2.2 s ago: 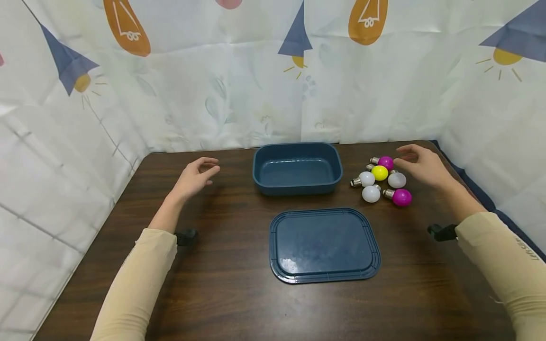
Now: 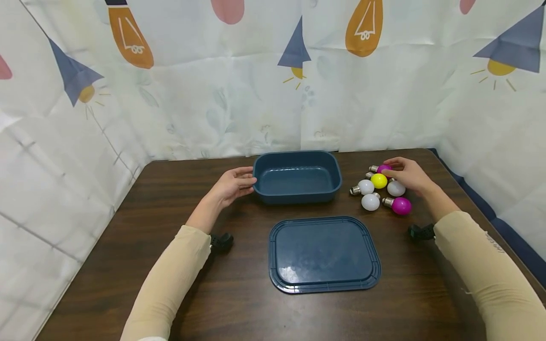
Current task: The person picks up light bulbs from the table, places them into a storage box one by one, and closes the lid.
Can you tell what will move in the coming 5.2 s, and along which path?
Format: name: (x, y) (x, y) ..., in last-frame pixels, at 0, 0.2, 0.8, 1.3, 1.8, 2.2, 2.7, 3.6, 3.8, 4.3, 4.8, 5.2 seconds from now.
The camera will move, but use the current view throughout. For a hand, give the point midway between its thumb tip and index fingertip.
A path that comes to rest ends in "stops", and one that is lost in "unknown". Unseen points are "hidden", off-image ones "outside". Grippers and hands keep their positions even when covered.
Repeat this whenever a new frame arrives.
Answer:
magenta light bulb: (382, 170) (382, 170) (384, 169) (388, 162) (382, 157) (375, 152) (361, 151) (343, 153) (339, 154) (328, 157) (316, 161) (308, 164)
right hand: (378, 167) (378, 167) (381, 166) (383, 158) (377, 151) (369, 147) (356, 147) (338, 150) (335, 151) (323, 154) (309, 159) (302, 162)

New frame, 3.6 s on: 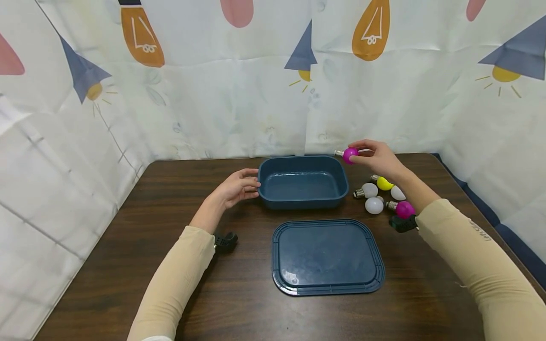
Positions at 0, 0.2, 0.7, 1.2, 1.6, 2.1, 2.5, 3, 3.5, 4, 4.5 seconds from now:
magenta light bulb: (349, 155) (345, 156) (334, 159) (322, 163) (314, 166) (306, 167) (302, 170) (293, 172) (291, 174) stops
right hand: (343, 152) (340, 154) (328, 156) (315, 161) (307, 163) (298, 164) (293, 167) (286, 169) (283, 172) stops

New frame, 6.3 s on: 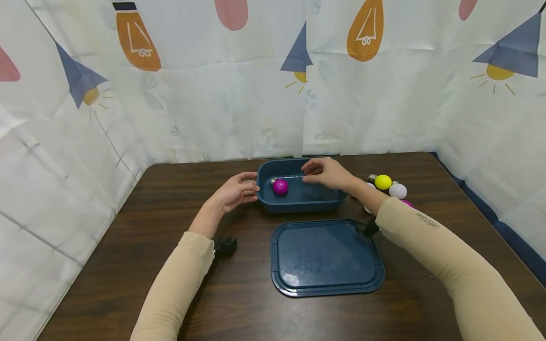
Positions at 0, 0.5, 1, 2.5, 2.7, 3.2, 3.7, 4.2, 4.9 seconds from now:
right hand: (295, 175) (310, 167) (326, 165) (366, 183) (372, 185) (388, 188) (403, 191) (415, 198) (417, 205)

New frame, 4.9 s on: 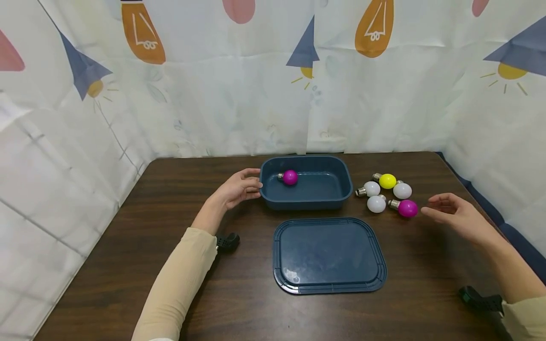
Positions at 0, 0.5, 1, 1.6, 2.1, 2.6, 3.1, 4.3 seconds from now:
magenta light bulb: (405, 207) (405, 207) (405, 207) (405, 208) (403, 210) (405, 209) (408, 205) (397, 187)
right hand: (422, 205) (416, 210) (414, 213) (404, 206) (400, 207) (402, 206) (406, 202) (394, 183)

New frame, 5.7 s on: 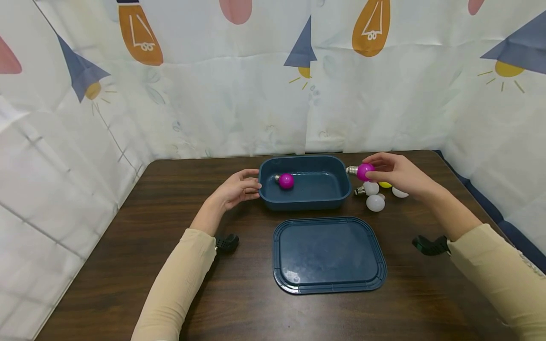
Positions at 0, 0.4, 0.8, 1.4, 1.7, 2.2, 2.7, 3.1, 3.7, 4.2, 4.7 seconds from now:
magenta light bulb: (363, 171) (356, 169) (350, 169) (341, 170) (337, 170) (329, 170) (324, 173) (319, 175) (310, 176) (304, 179) (298, 182)
right hand: (359, 169) (352, 166) (346, 166) (336, 166) (331, 166) (323, 167) (317, 171) (312, 173) (302, 174) (296, 177) (291, 181)

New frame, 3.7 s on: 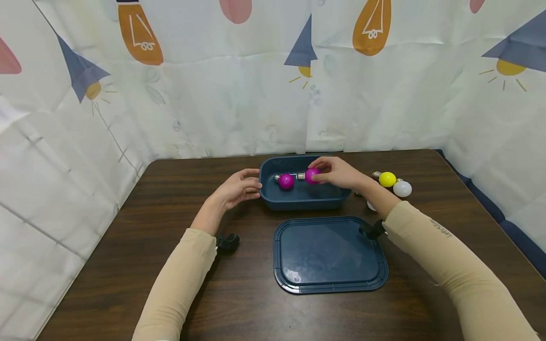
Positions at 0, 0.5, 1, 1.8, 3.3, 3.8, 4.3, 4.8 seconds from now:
magenta light bulb: (311, 176) (304, 178) (299, 182) (291, 187) (286, 190) stops
right hand: (303, 174) (297, 177) (292, 181) (283, 186) (283, 188) (290, 186) (300, 186) (311, 184)

